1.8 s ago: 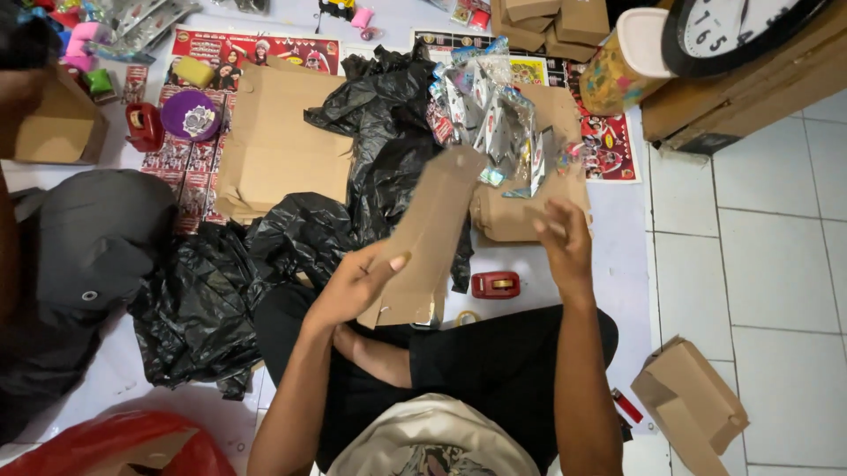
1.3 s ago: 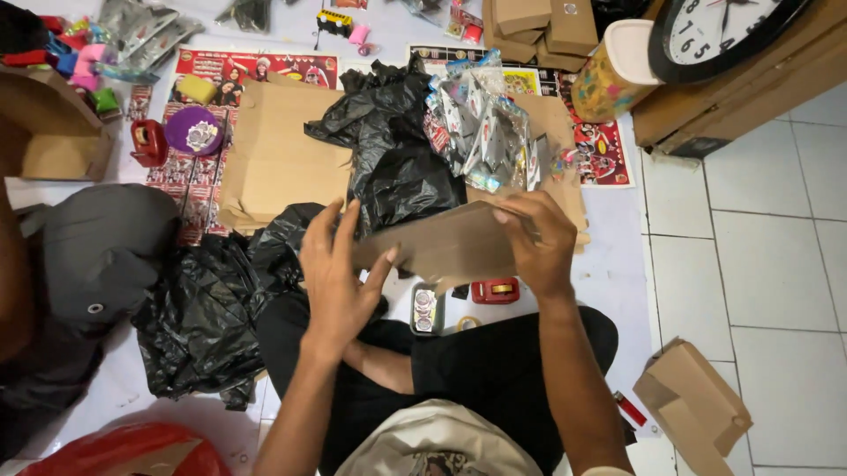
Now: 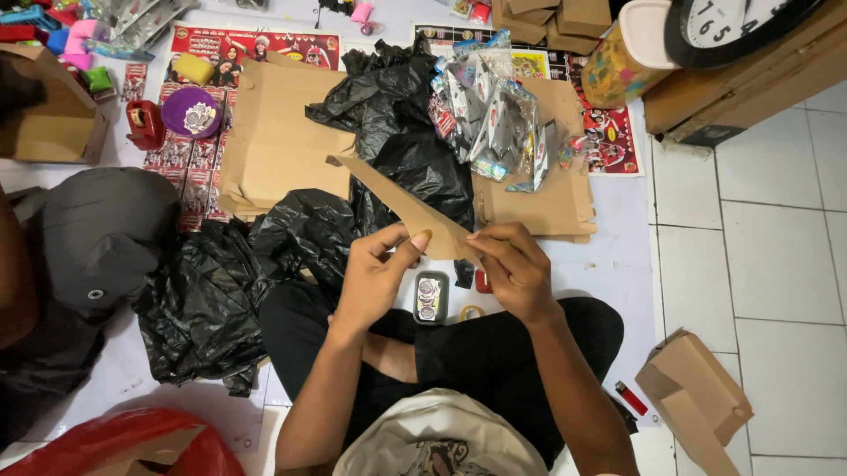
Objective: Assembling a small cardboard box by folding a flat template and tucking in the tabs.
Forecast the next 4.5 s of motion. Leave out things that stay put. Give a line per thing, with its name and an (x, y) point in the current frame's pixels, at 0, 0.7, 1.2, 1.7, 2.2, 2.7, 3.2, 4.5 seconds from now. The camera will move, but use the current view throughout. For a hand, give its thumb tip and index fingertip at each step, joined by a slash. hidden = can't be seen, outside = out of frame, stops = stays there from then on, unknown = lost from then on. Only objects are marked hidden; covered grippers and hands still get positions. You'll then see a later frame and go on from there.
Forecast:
brown cardboard box template: (423, 222) (439, 227) (393, 215) (366, 222) (385, 214) stops
left hand: (423, 238)/(429, 249) (449, 246)/(443, 252) (457, 262)/(445, 270) (452, 269)/(450, 274) (451, 266)/(446, 266) (451, 268)/(446, 269) (454, 263)/(445, 268) (446, 262)/(445, 262)
right hand: (481, 242)/(468, 240) (490, 238)/(487, 230) (479, 256)/(475, 249) (464, 264)/(459, 255) (462, 260)/(460, 252) (464, 264)/(463, 258) (461, 265)/(458, 258) (458, 262)/(455, 253)

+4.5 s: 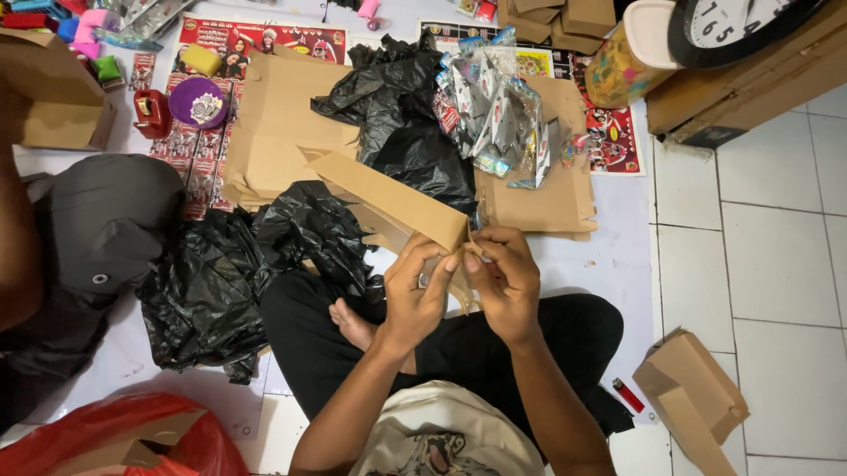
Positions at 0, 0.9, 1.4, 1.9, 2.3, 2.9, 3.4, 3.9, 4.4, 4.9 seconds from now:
brown cardboard box template: (400, 208) (401, 213) (403, 213) (396, 218) (396, 229) (397, 226) (412, 219) (394, 238) (401, 231) (415, 229)
left hand: (456, 255)/(455, 256) (450, 266)/(446, 242) (458, 266)/(460, 253) (452, 266)/(454, 257) (457, 273)/(455, 267) (461, 271)/(457, 265) (452, 273)/(454, 258) (454, 276)/(459, 259) (446, 271)/(445, 231) (444, 277)/(458, 249)
right hand: (467, 256)/(464, 248) (475, 257)/(474, 258) (474, 258)/(477, 254) (467, 264)/(468, 253) (470, 263)/(466, 253) (469, 265)/(463, 254) (465, 269)/(463, 258) (468, 278)/(463, 263) stops

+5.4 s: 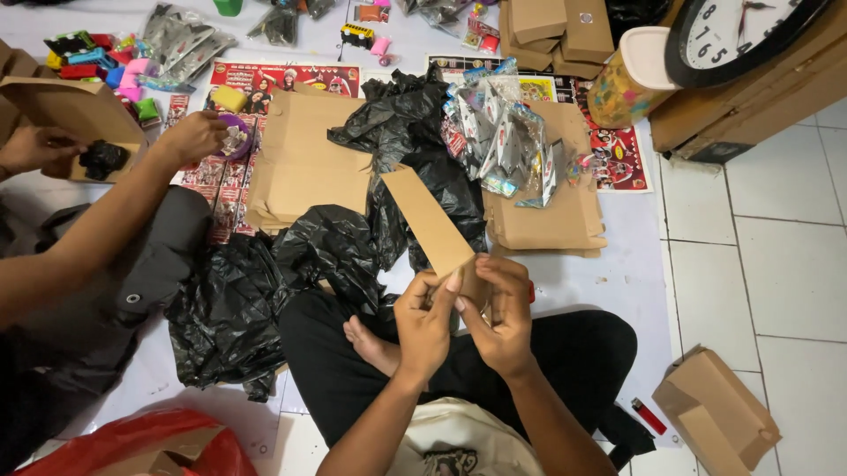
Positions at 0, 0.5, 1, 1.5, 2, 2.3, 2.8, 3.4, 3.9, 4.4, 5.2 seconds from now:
brown cardboard box template: (434, 231) (436, 232) (442, 247) (428, 260) (436, 270) (428, 251) (441, 261) (435, 254) (438, 262) (429, 249) (432, 267)
left hand: (457, 276)/(461, 288) (465, 282)/(461, 287) (440, 275)/(442, 278) (419, 270)/(419, 263) (467, 289)/(450, 268) (454, 277)/(451, 259) (468, 282)/(458, 254) (456, 281)/(443, 258) (455, 280)/(438, 251) (431, 259)/(430, 245) (439, 292)/(431, 267)
right hand: (453, 299)/(477, 273) (459, 293)/(471, 273) (491, 309)/(507, 285) (468, 314)/(480, 268) (492, 293)/(476, 264) (488, 293)/(494, 256) (492, 286)/(495, 275) (497, 283)/(493, 272) (490, 282)/(489, 266) (472, 300)/(464, 287) (460, 290)/(470, 264)

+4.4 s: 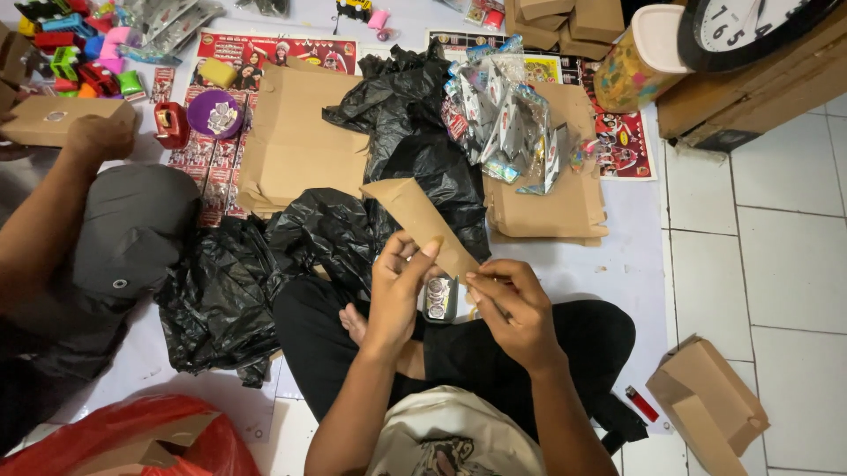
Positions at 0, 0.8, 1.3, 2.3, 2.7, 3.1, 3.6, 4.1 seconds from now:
brown cardboard box template: (430, 235) (433, 254) (435, 249) (428, 270) (427, 270) (444, 270) (440, 263) (439, 259)
left hand: (433, 246)/(431, 231) (440, 279)/(431, 253) (455, 273)/(439, 235) (473, 293)/(472, 288) (469, 293)/(476, 281) (474, 299)/(469, 286) (457, 286)/(458, 267) (456, 284)/(457, 267)
right hand: (474, 288)/(466, 275) (462, 278)/(472, 251) (466, 275)/(472, 250) (480, 298)/(488, 267) (484, 298)/(490, 267) (491, 286)/(484, 269) (497, 279)/(481, 276) (492, 278)/(479, 275)

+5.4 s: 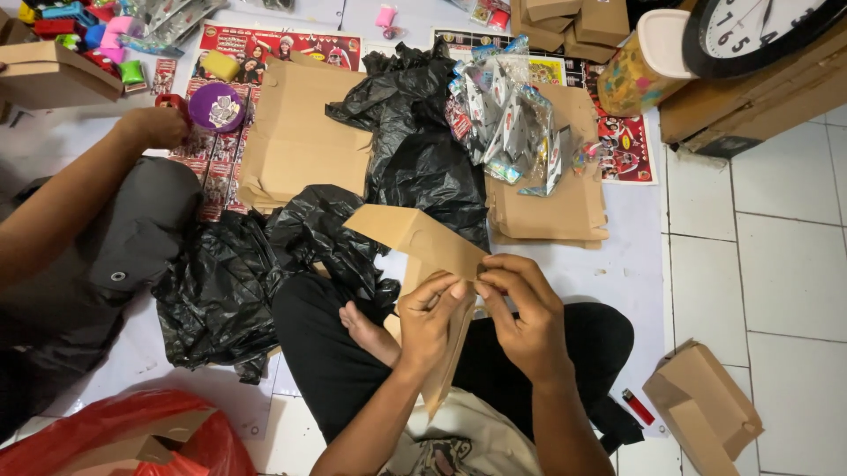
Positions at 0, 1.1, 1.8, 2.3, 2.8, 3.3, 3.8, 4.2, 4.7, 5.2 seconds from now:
left hand: (465, 285)/(466, 276) (461, 284)/(463, 282) (455, 292)/(457, 282) (468, 297)/(465, 277) (467, 303)/(466, 274) (468, 301)/(465, 308) (464, 309)/(459, 272) (464, 304)/(456, 264) (456, 309)/(459, 271) (440, 269)/(444, 251)
right hand: (477, 280)/(477, 275) (480, 278)/(478, 276) (478, 285)/(472, 276) (481, 284)/(474, 277) (482, 284)/(477, 279) (485, 285)/(481, 281) (480, 287)/(477, 287) (477, 291)/(471, 283) (476, 291)/(467, 282) (449, 319)/(474, 261)

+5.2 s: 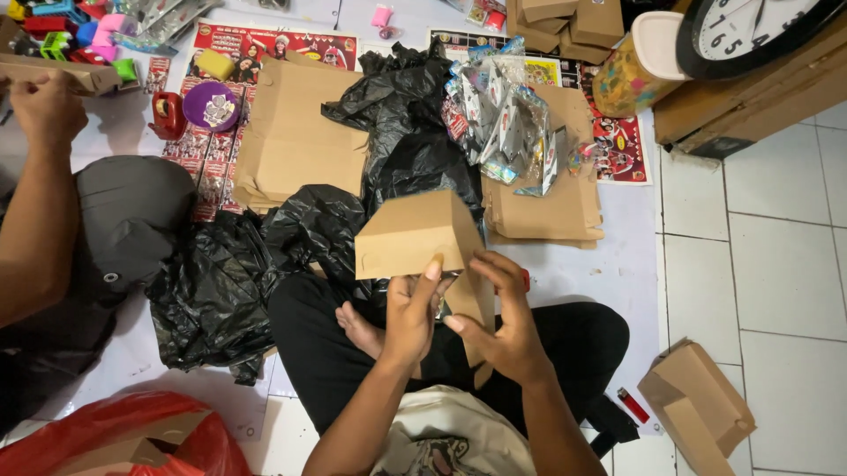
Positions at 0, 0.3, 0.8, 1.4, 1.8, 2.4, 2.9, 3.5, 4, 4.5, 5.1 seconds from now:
brown cardboard box template: (430, 247) (418, 258) (425, 267) (412, 251) (402, 242) (401, 252) (394, 249) (398, 252) (422, 221) (407, 242) (405, 241)
left hand: (438, 268)/(442, 250) (441, 267)/(447, 252) (454, 275)/(450, 293) (444, 274)/(416, 240) (438, 263)/(419, 240) (455, 276)/(447, 254) (457, 277)/(447, 255) (470, 297)/(448, 252) (472, 295)/(461, 252) (475, 292)/(466, 253) (469, 296)/(464, 258)
right hand: (447, 318)/(472, 259) (454, 306)/(473, 259) (466, 308)/(482, 260) (485, 306)/(485, 290) (481, 319)/(474, 301) (467, 307)/(495, 278) (471, 293)/(484, 274) (483, 279)/(479, 272) (464, 288)/(478, 269) (490, 273)/(485, 272) (487, 280)/(484, 274)

